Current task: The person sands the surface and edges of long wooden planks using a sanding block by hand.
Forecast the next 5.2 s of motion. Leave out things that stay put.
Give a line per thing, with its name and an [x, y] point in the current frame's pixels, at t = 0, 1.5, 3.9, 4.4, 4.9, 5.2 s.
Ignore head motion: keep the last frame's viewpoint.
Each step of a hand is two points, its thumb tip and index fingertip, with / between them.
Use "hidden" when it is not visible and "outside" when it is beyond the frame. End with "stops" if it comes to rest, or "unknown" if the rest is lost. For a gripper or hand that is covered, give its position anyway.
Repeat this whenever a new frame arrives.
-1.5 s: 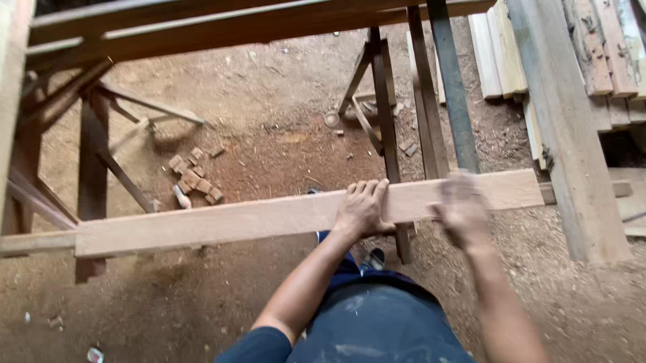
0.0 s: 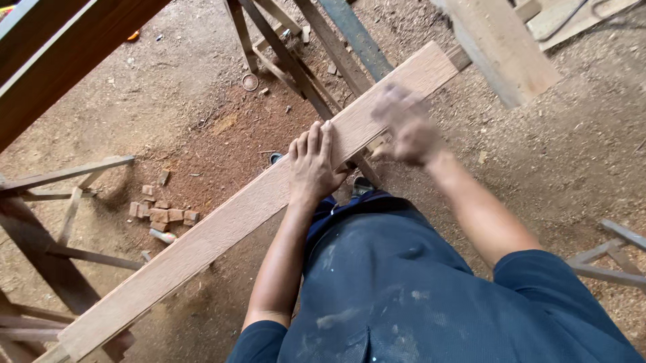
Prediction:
dark sanding block: [394, 103] [426, 73] hidden hidden hidden [305, 143]
long pinkish wooden plank: [264, 197] [292, 194] [160, 224] [159, 222] [204, 215] [204, 221]
left hand: [346, 177]/[323, 124] [418, 118]/[381, 91] [98, 280]/[67, 276] [103, 287]/[53, 287] [137, 289]/[67, 287] [276, 221]/[234, 169]
right hand: [375, 151]/[370, 117] [406, 124]/[415, 69] unknown

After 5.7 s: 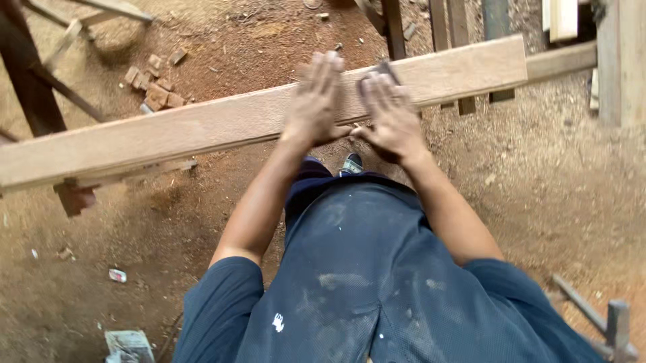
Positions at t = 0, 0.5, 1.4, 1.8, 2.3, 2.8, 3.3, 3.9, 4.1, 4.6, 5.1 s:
dark sanding block: [378, 83] [346, 86] [307, 86] [437, 70] [371, 61] [301, 98] [384, 79] [383, 83] [265, 108] [297, 89] [420, 75]
long pinkish wooden plank: [257, 114] [274, 119] [293, 107] [326, 116] [327, 108] [333, 114] [330, 112] [311, 113] [306, 111] [314, 107] [323, 113]
left hand: [355, 136]/[334, 58] [342, 127]/[314, 74] [309, 103]/[285, 77] [264, 111]/[245, 114] [251, 100]/[246, 108] [257, 105]/[249, 115] [255, 98]/[250, 115] [239, 98]/[239, 112] [229, 93]/[234, 111] [232, 96]/[237, 109] [238, 98]/[243, 114]
right hand: [357, 127]/[369, 86] [320, 134]/[327, 88] [316, 101]/[328, 71] [411, 70]/[428, 45] [362, 58]/[372, 46] [281, 104]/[286, 75] [365, 75]/[379, 52] [354, 81]/[368, 48] [259, 123]/[255, 98] [291, 100]/[289, 67] [368, 63]/[391, 42]

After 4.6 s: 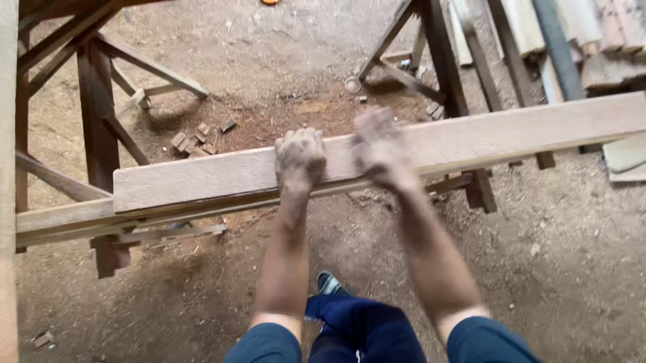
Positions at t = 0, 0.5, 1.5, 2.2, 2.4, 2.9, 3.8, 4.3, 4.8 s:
dark sanding block: [374, 133] [489, 131] [349, 159] [366, 162] [382, 153] [356, 154] [289, 170] [351, 170] [327, 164]
long pinkish wooden plank: [384, 151] [391, 158] [389, 154] [392, 161] [395, 157] [398, 156] [394, 162] [401, 158] [396, 163]
left hand: [317, 133]/[315, 146] [322, 135]/[319, 150] [322, 147]/[319, 150] [324, 151]/[316, 155] [326, 151]/[317, 151] [329, 158]/[319, 129] [322, 171]/[292, 150] [376, 186]/[357, 153] [353, 167]/[330, 144]
right hand: [366, 142]/[370, 114] [441, 117]/[459, 103] [336, 152]/[356, 135] [389, 161]/[398, 130] [407, 152]/[401, 129] [338, 177]/[356, 133] [375, 149]/[380, 134] stops

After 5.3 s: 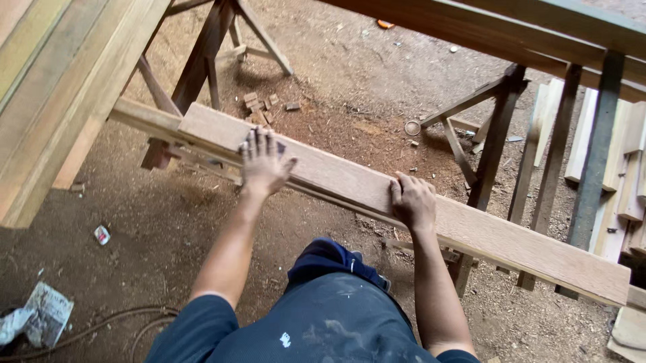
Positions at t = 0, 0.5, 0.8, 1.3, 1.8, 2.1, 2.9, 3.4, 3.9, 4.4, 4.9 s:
dark sanding block: [262, 147] [277, 159] [317, 173] [325, 178] [259, 154] [266, 162] [285, 171] [286, 173] [270, 155] [219, 138] [221, 140]
long pinkish wooden plank: [389, 196] [385, 198] [402, 207] [406, 211] [384, 205] [421, 222] [396, 216] [389, 216] [359, 195] [367, 203] [391, 213]
left hand: [302, 154]/[278, 129] [312, 168]/[297, 141] [332, 190]/[320, 159] [349, 206]/[336, 171] [292, 170]/[274, 147] [294, 170]/[280, 145] [300, 201]/[294, 164] [300, 207]/[299, 166] [283, 187]/[281, 147] [250, 166]/[239, 130] [252, 166]/[241, 132]
right hand: [394, 182]/[399, 174] [388, 184]/[394, 173] [330, 194]/[341, 157] [332, 198]/[344, 157] [324, 205]/[338, 159] [313, 204]/[322, 155] [300, 203]/[316, 156] [291, 199]/[309, 151] [277, 187]/[294, 138] [286, 194]/[296, 143] [284, 198]/[300, 150]

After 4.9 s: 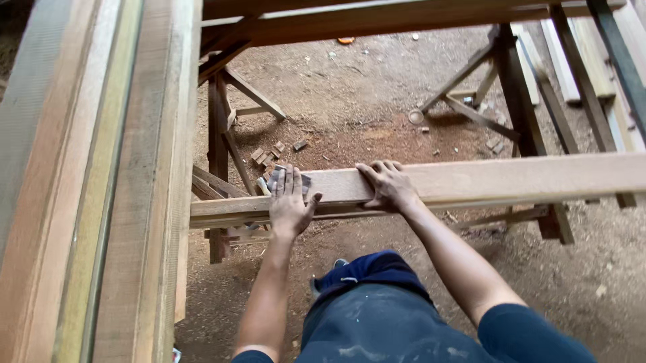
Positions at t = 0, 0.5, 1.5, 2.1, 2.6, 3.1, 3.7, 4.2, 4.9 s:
dark sanding block: [290, 183] [298, 183] [353, 183] [416, 167] [451, 172] [519, 179] [493, 179] [481, 175] [428, 202]
long pinkish wooden plank: [474, 182] [480, 185] [468, 185] [477, 193] [452, 193] [443, 200] [435, 202] [423, 200] [407, 206]
left hand: [327, 194]/[302, 169] [344, 202]/[321, 174] [294, 190]/[302, 169] [333, 184]/[319, 179] [337, 186]/[322, 183] [346, 193]/[331, 176] [399, 235]/[390, 177] [399, 226]/[399, 173] [408, 221]/[413, 175]
right hand: [362, 212]/[359, 163] [360, 215]/[357, 165] [310, 196]/[314, 164] [383, 179]/[406, 153] [420, 172]/[439, 168] [485, 170]/[523, 146] [462, 184]/[493, 168] [443, 186]/[470, 165] [403, 215]/[422, 180]

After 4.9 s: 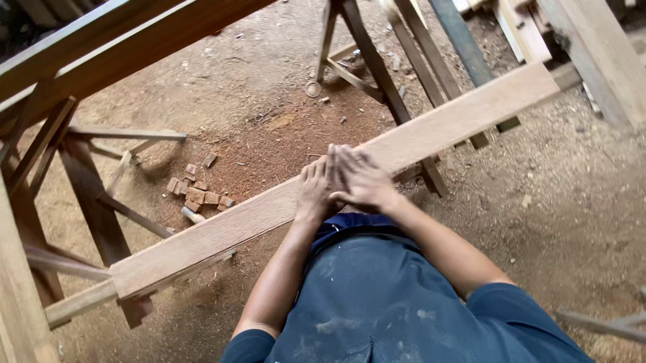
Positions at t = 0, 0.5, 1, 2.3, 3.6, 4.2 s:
dark sanding block: [352, 164] [358, 150] [359, 150] [447, 88] [413, 116] [383, 132]
long pinkish wooden plank: [338, 174] [313, 178] [310, 188] [324, 177] [313, 182] [277, 191]
left hand: [348, 186]/[329, 143] [331, 201]/[314, 153] [359, 183]/[332, 138] [356, 190]/[332, 140] [381, 188]/[358, 132] [377, 158]/[362, 126]
right hand: [334, 187]/[339, 144] [344, 172]/[347, 133] [350, 165]/[356, 128] [413, 109]/[430, 76] [393, 131]/[409, 100] [365, 155]/[370, 114]

